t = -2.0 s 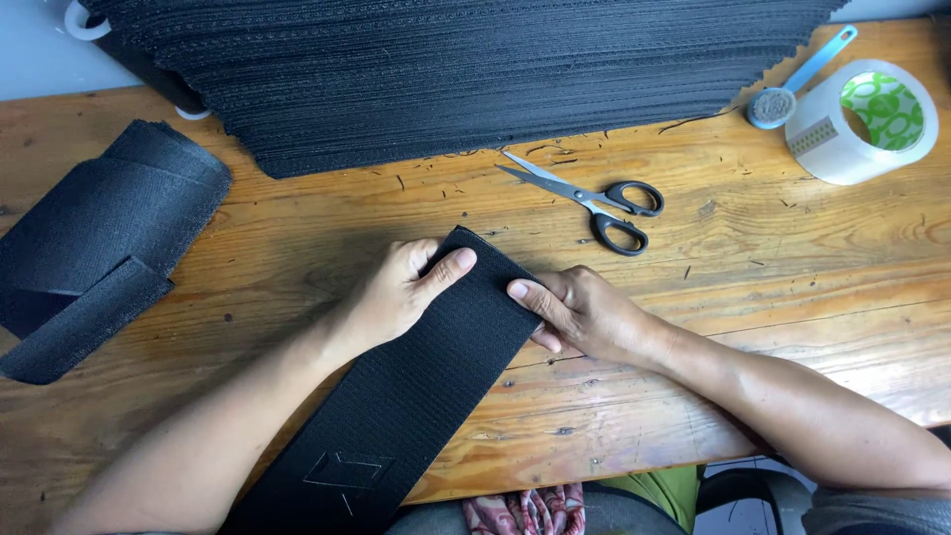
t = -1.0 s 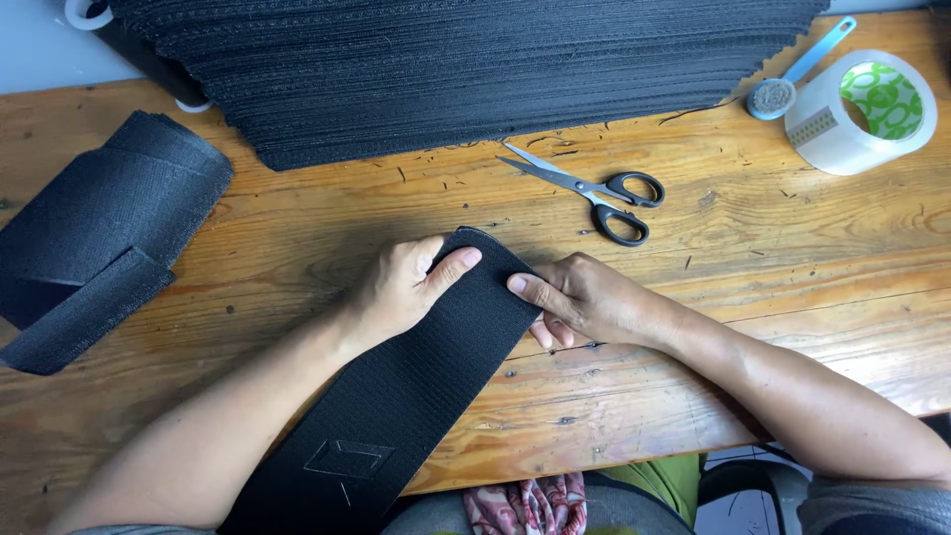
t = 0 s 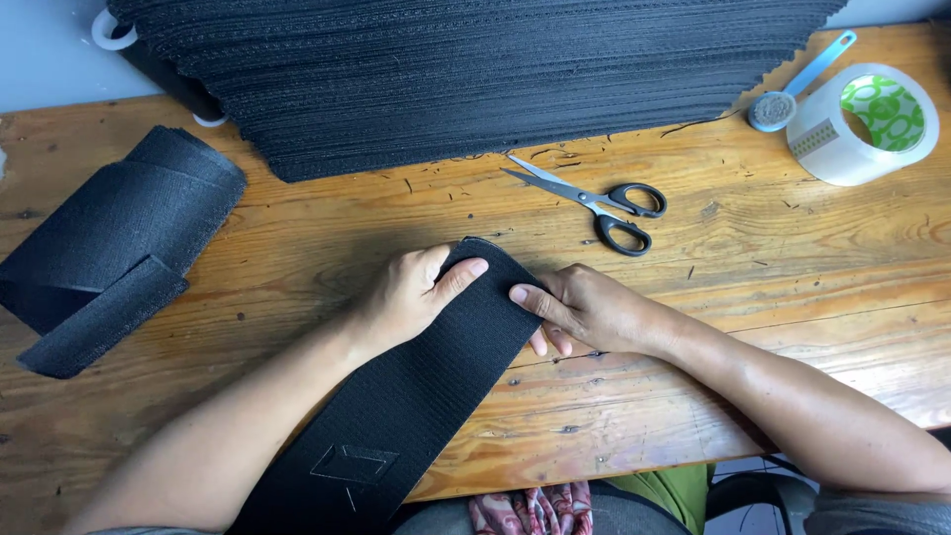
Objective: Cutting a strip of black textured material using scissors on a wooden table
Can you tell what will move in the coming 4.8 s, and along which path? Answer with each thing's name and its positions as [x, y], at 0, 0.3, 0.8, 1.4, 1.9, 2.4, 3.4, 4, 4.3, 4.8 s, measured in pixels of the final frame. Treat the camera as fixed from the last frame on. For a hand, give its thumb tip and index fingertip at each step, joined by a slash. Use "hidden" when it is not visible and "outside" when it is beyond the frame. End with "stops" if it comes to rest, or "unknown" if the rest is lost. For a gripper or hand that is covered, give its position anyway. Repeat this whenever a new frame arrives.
black-handled scissors: [582, 196] [582, 196] [582, 196] [582, 196] [582, 196] [582, 193] [555, 208] [546, 201] [546, 201] [561, 196]
left hand: [486, 259]/[440, 290] [480, 260]/[432, 287] [466, 258]/[437, 279] [471, 260]/[449, 272] [465, 258]/[454, 263] [465, 260]/[454, 265] [468, 260]/[459, 251] [477, 246]/[453, 276] [481, 249]/[440, 281] [477, 252]/[457, 273]
right hand: [515, 296]/[541, 336] [537, 292]/[528, 297] [617, 231]/[635, 192] [516, 300]/[530, 337] [593, 214]/[604, 197] [624, 221]/[635, 191] [604, 241]/[615, 212] [586, 241]/[607, 210] [582, 234]/[602, 206] [608, 230]/[621, 200]

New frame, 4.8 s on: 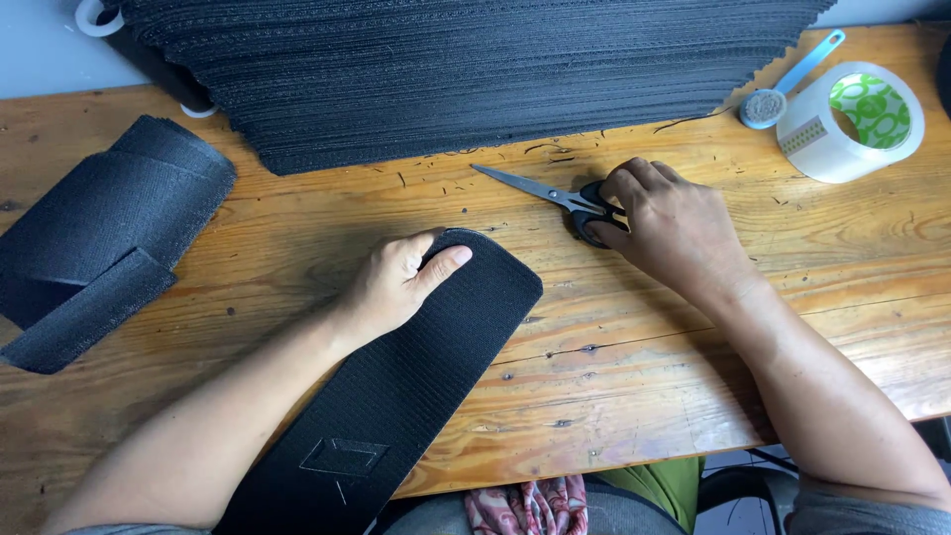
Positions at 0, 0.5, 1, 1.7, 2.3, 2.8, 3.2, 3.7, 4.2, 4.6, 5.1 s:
black-handled scissors: [554, 195] [530, 215] [536, 209] [569, 201] [569, 201] [569, 201] [569, 201] [570, 200] [569, 200] [565, 198] [555, 196]
left hand: [471, 250]/[451, 271] [472, 248]/[453, 264] [467, 251]/[458, 256] [479, 248]/[439, 277] [477, 250]/[433, 282] [480, 253]/[432, 285] [477, 251]/[433, 282] [475, 248]/[443, 275] [474, 246]/[435, 276] stops
right hand: [601, 229]/[614, 199] [559, 254]/[566, 239] [576, 248]/[588, 221] [538, 256]/[537, 259] [509, 286]/[524, 323] [507, 285]/[515, 321] [513, 288]/[526, 324] [599, 220]/[607, 200] [617, 235]/[626, 199] [608, 234]/[627, 207] [596, 213]/[610, 203]

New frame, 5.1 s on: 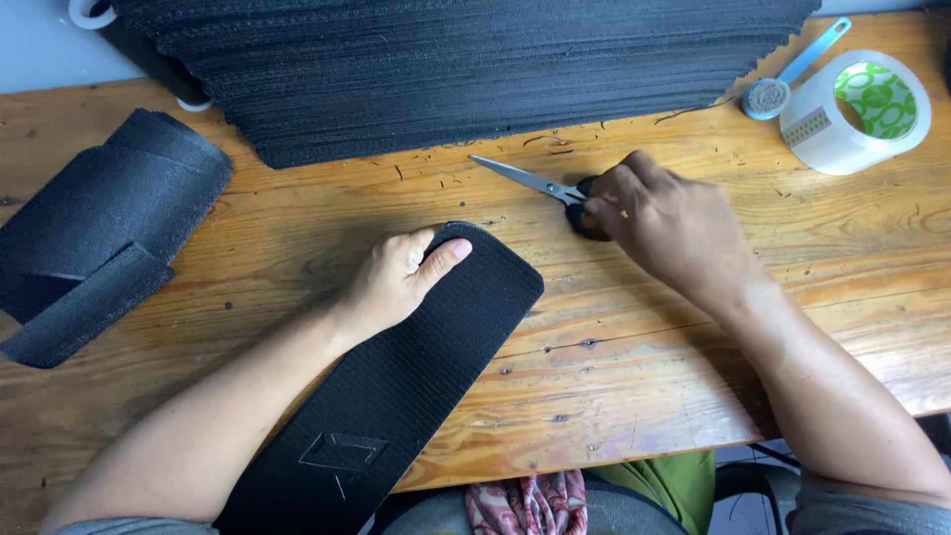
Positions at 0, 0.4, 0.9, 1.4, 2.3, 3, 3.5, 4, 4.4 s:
black-handled scissors: [553, 187] [552, 188] [552, 188] [545, 196] [538, 240] [542, 244] [536, 251] [550, 213] [541, 226]
left hand: [466, 236]/[430, 272] [473, 242]/[427, 276] [465, 237]/[418, 272] [469, 238]/[430, 274] [453, 244]/[430, 271] [449, 251]/[450, 240] [456, 251]/[449, 252] stops
right hand: [594, 205]/[609, 194] [506, 275]/[535, 301] [591, 209]/[599, 187] [594, 225]/[606, 199] [559, 303]/[567, 265] [564, 306]/[570, 270] [569, 316]/[576, 274] [573, 279]/[585, 240] [570, 286]/[577, 250]

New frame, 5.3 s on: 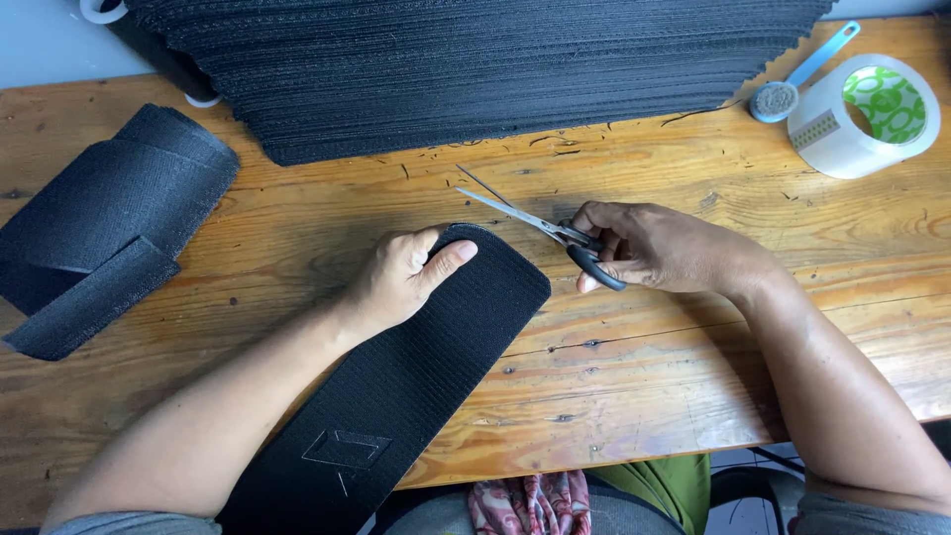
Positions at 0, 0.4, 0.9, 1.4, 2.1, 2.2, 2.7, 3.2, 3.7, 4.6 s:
black-handled scissors: [545, 226] [547, 248] [563, 231] [560, 234] [559, 243] [559, 248] [550, 258] [548, 256] [558, 243] [560, 205]
left hand: [468, 247]/[451, 264] [465, 248]/[447, 266] [458, 249]/[456, 247] [463, 249]/[458, 246] [459, 250]/[450, 255] [460, 250]/[450, 255] [465, 250]/[462, 248] [466, 250]/[468, 242] [459, 249]/[450, 254] [477, 246]/[439, 266]
right hand: [573, 286]/[576, 251] [582, 304]/[590, 270] [587, 284]/[596, 267] [592, 285]/[602, 272] [594, 300]/[600, 269] [595, 309]/[600, 274] [584, 320]/[595, 280] [583, 320]/[589, 281] [585, 305]/[594, 260] [587, 262]/[594, 232]

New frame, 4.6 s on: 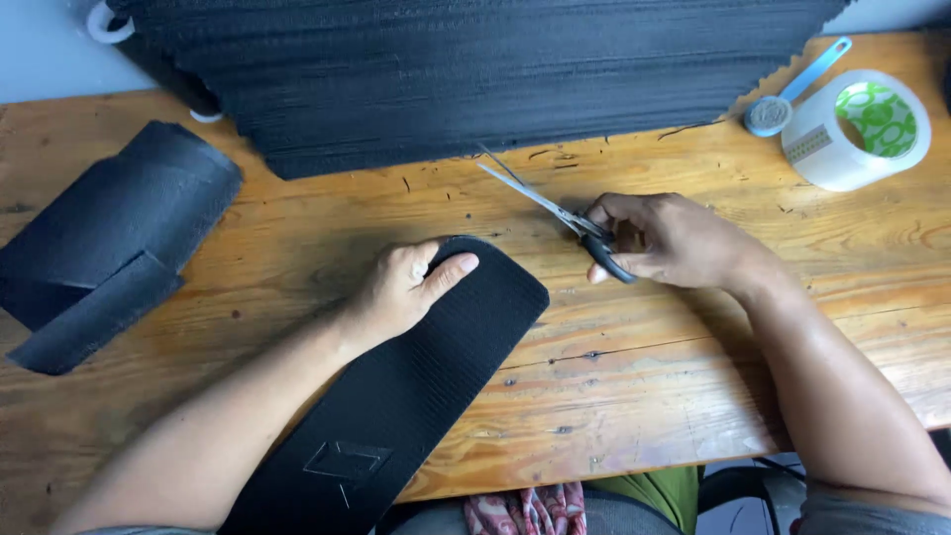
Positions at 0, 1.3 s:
right hand: [589, 271]/[596, 240] [576, 247]/[580, 222]

